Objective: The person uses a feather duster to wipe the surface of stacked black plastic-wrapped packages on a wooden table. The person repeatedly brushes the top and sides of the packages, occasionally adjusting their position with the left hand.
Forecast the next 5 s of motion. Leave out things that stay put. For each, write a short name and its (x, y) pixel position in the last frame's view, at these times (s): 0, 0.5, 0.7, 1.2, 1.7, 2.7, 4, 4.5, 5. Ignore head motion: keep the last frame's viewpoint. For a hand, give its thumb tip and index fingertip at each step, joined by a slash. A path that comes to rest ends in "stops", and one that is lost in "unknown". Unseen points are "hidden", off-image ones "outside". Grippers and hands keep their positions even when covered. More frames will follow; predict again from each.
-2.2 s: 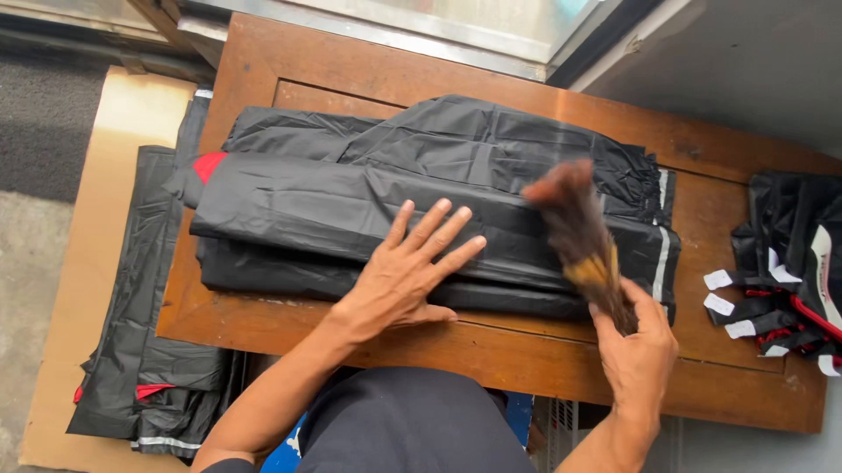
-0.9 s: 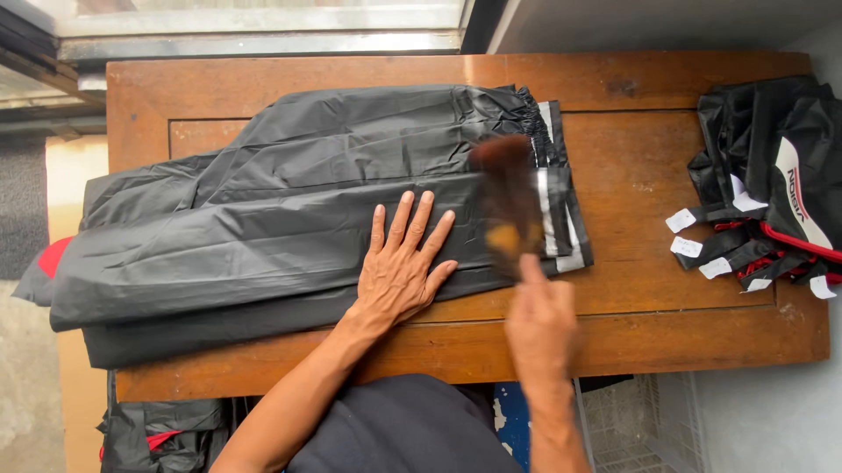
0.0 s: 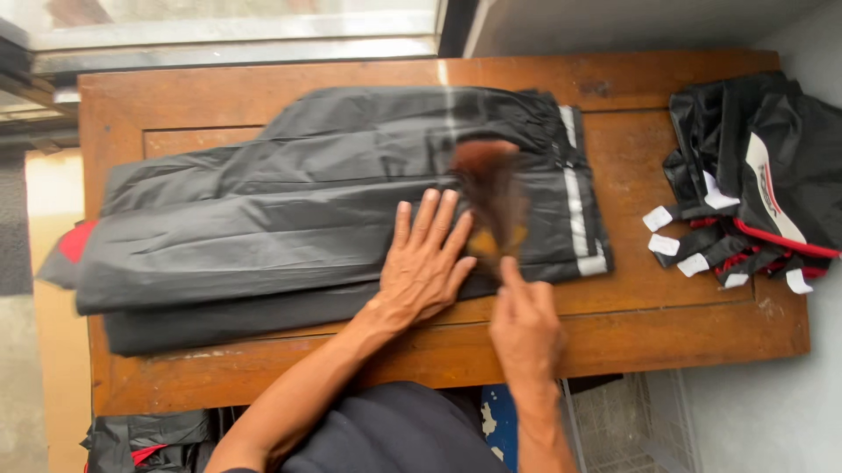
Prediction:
brown feather duster: (495, 234) (390, 249) (412, 232) (353, 196) (343, 191) (334, 237) (438, 227) (563, 242) (453, 276)
black folded rain suit with reflective stripe: (345, 217) (345, 217) (345, 217) (345, 217) (345, 217) (345, 217) (345, 217) (333, 208) (347, 199)
left hand: (475, 260)/(472, 214) (353, 261)/(323, 215) (344, 268)/(305, 226) (342, 288)/(309, 255) (296, 233)/(241, 196) (346, 307)/(291, 251) (353, 281)/(329, 277) (288, 257)/(295, 263) (302, 161)/(297, 123)
right hand: (506, 291)/(505, 261) (409, 306)/(400, 273) (439, 288)/(431, 255) (373, 247)/(376, 215) (355, 241)/(358, 206) (364, 281)/(355, 247) (460, 281)/(460, 240) (532, 288)/(545, 270) (467, 312)/(475, 300)

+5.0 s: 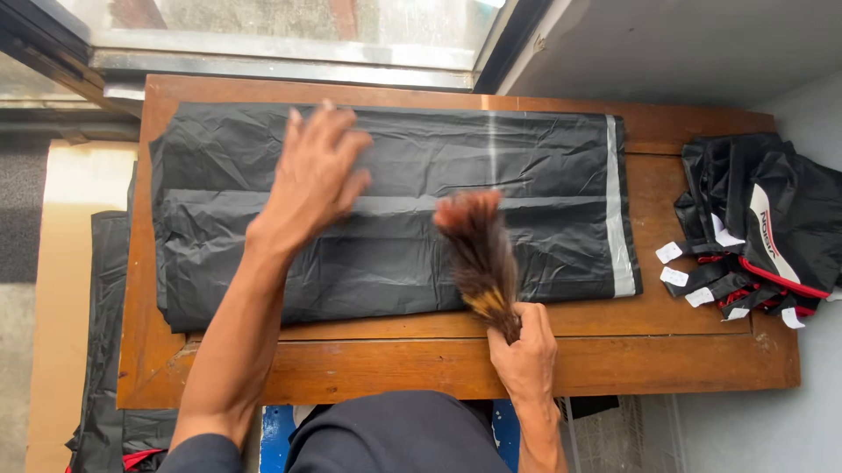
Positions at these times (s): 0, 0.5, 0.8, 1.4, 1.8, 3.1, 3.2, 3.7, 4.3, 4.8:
brown feather duster: (488, 292) (481, 272) (491, 190) (458, 168) (447, 201) (553, 249) (503, 272) (463, 307) (415, 250) (517, 221)
black folded rain suit with reflective stripe: (395, 213) (399, 207) (403, 220) (399, 257) (397, 286) (318, 173) (331, 170) (345, 231) (342, 245) (342, 245)
left hand: (366, 174)/(367, 140) (337, 120)/(336, 108) (355, 145)/(332, 135) (348, 217)/(340, 159) (341, 249)/(334, 198) (183, 206)/(184, 231) (212, 241)/(222, 264) (297, 333)/(316, 279) (384, 323)/(408, 277) (379, 352)/(378, 296)
right hand: (500, 327)/(509, 316) (517, 306)/(503, 277) (526, 213)/(514, 183) (462, 217)/(479, 150) (454, 246)/(477, 213) (598, 220)/(579, 215) (557, 262)/(523, 250) (528, 334)/(484, 284) (431, 297)/(421, 265) (505, 264)/(514, 233)

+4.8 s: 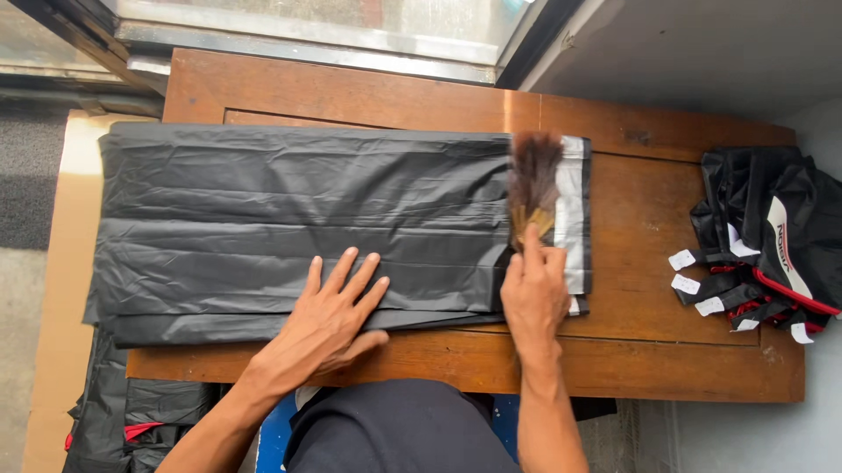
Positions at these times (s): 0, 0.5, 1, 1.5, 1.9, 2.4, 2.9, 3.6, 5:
brown feather duster: (531, 217) (472, 220) (472, 195) (538, 231) (570, 255) (476, 219) (488, 206) (480, 201) (571, 214)
left hand: (387, 338)/(388, 282) (487, 249)/(478, 206) (483, 246)/(474, 218) (503, 280)/(492, 219) (500, 340)/(510, 271) (463, 230)/(473, 191) (475, 225)/(471, 180) (472, 197)/(472, 178) (417, 212)/(412, 171)
right hand: (516, 259)/(527, 229) (472, 264)/(474, 233) (488, 240)/(480, 203) (517, 286)/(569, 251) (548, 316)/(575, 294) (486, 281)/(487, 246) (491, 265)/(487, 230) (483, 265)/(482, 230) (552, 267)/(561, 242)

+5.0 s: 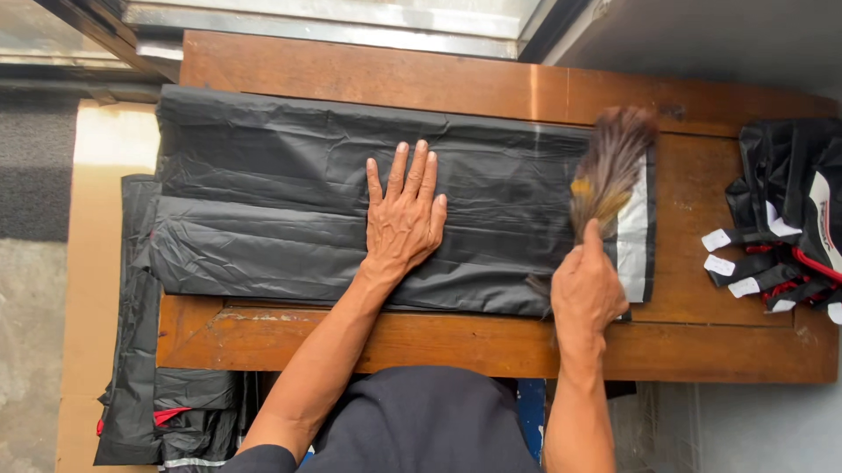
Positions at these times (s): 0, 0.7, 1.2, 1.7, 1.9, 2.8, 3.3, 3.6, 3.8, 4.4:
brown feather duster: (600, 194) (578, 176) (618, 192) (518, 177) (545, 177) (537, 179) stops
left hand: (442, 196)/(436, 154) (440, 195)/(433, 152) (437, 197)/(430, 154) (433, 195)/(424, 153) (434, 196)/(425, 155) (438, 149)/(426, 109) (394, 137)/(341, 98) (376, 141)/(323, 101) (368, 140)/(327, 102) (354, 129)/(301, 92)
right hand: (582, 251)/(591, 225) (555, 234)/(565, 202) (586, 243)/(602, 219) (503, 238)/(510, 208) (522, 227)/(535, 197) (439, 146)/(448, 111) (420, 145)/(440, 111) (405, 143)/(422, 102) (361, 142)/(367, 101) (388, 141)/(394, 112)

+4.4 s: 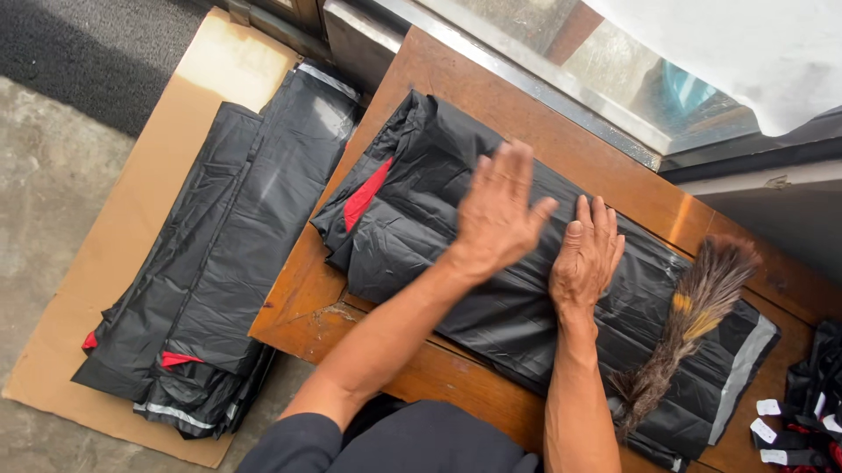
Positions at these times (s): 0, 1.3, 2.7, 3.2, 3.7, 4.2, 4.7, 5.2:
brown feather duster: (688, 322) (688, 322) (603, 302) (623, 299) (716, 326) (704, 327) (584, 324) (607, 342)
left hand: (557, 204)/(529, 151) (467, 145)/(464, 99) (589, 305)/(598, 265) (594, 309)/(610, 268) (593, 311)/(609, 276) (540, 400)/(581, 365) (535, 385)/(550, 361) (540, 372)/(562, 362)
right hand: (574, 224)/(582, 197) (585, 240)/(620, 216) (574, 354)/(592, 326) (598, 355)/(616, 328) (670, 379)/(694, 353) (667, 379)/(693, 355) (590, 383)/(610, 348) (604, 402)/(615, 368)

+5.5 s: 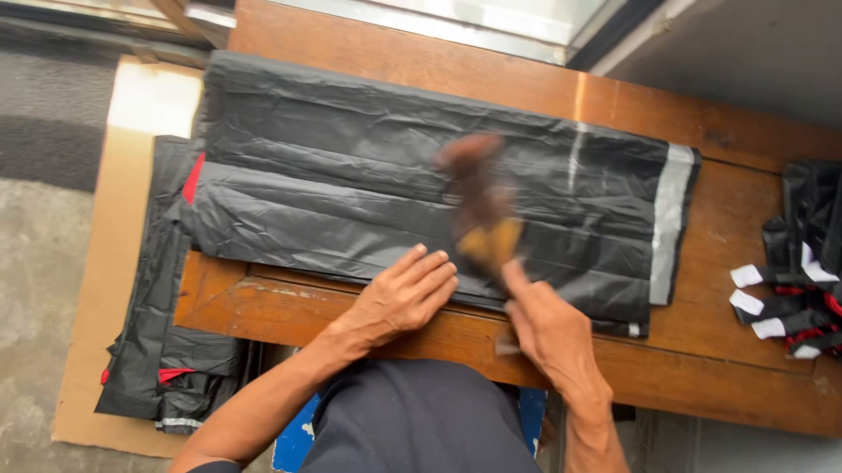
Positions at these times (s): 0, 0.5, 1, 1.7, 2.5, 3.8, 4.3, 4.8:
brown feather duster: (488, 239) (334, 245) (495, 284) (524, 256) (549, 221) (604, 250) (700, 265) (696, 259)
black folded rain suit with reflective stripe: (437, 191) (435, 198) (434, 206) (403, 258) (383, 220) (376, 209) stops
left hand: (447, 286)/(453, 283) (434, 293)/(428, 292) (414, 281)/(410, 224) (269, 232)/(278, 241) (386, 172)/(379, 156) (572, 258)/(580, 207) (580, 256)/(591, 204) (558, 251)/(572, 203)
right hand: (514, 308)/(508, 264) (403, 244)/(378, 234) (567, 280)/(552, 281) (596, 291)/(591, 272) (541, 268)/(551, 273) (603, 308)/(616, 283) (681, 322)/(699, 299) (676, 311)/(692, 291)

